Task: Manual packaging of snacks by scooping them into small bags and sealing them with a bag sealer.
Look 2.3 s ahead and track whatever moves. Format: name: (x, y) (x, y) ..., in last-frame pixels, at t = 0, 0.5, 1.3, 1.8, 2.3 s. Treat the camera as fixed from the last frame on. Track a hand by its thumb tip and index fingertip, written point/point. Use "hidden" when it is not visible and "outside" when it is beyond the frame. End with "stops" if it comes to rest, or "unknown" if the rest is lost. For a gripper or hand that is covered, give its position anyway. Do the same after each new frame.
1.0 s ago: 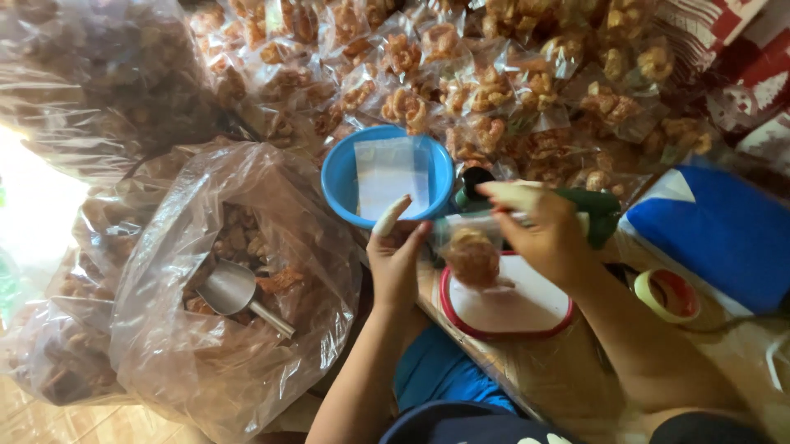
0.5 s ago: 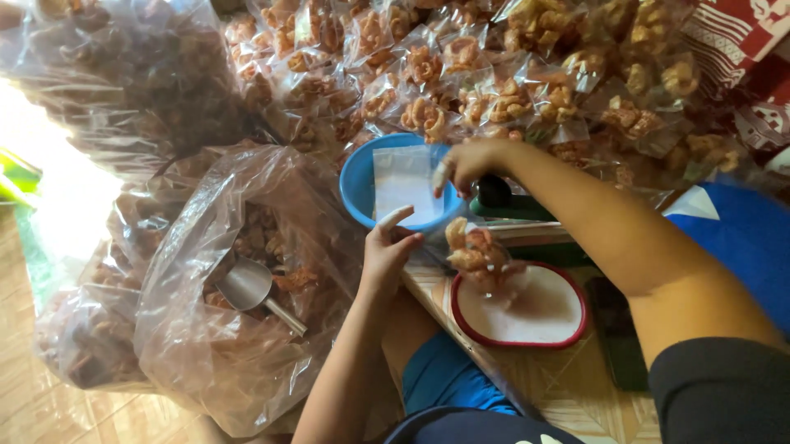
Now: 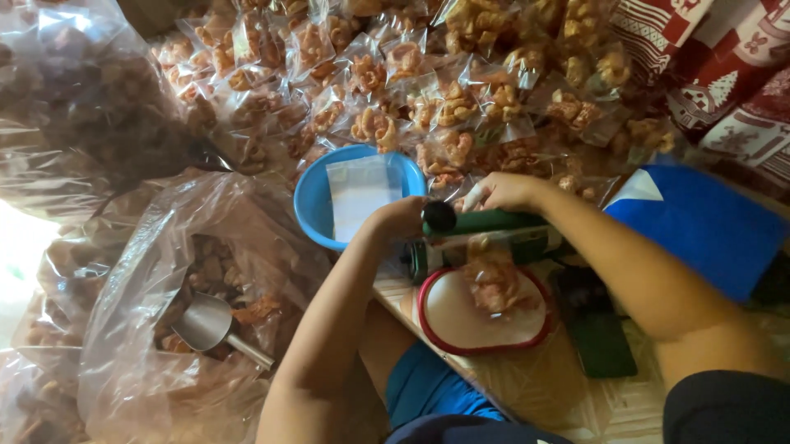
left hand: (439, 241)/(441, 224) (429, 212)/(449, 210) (467, 172)/(448, 165) stops
right hand: (482, 215)/(459, 210) (482, 214)/(458, 215) (472, 203)/(480, 204) (471, 205)/(485, 206) (472, 200)/(475, 194)

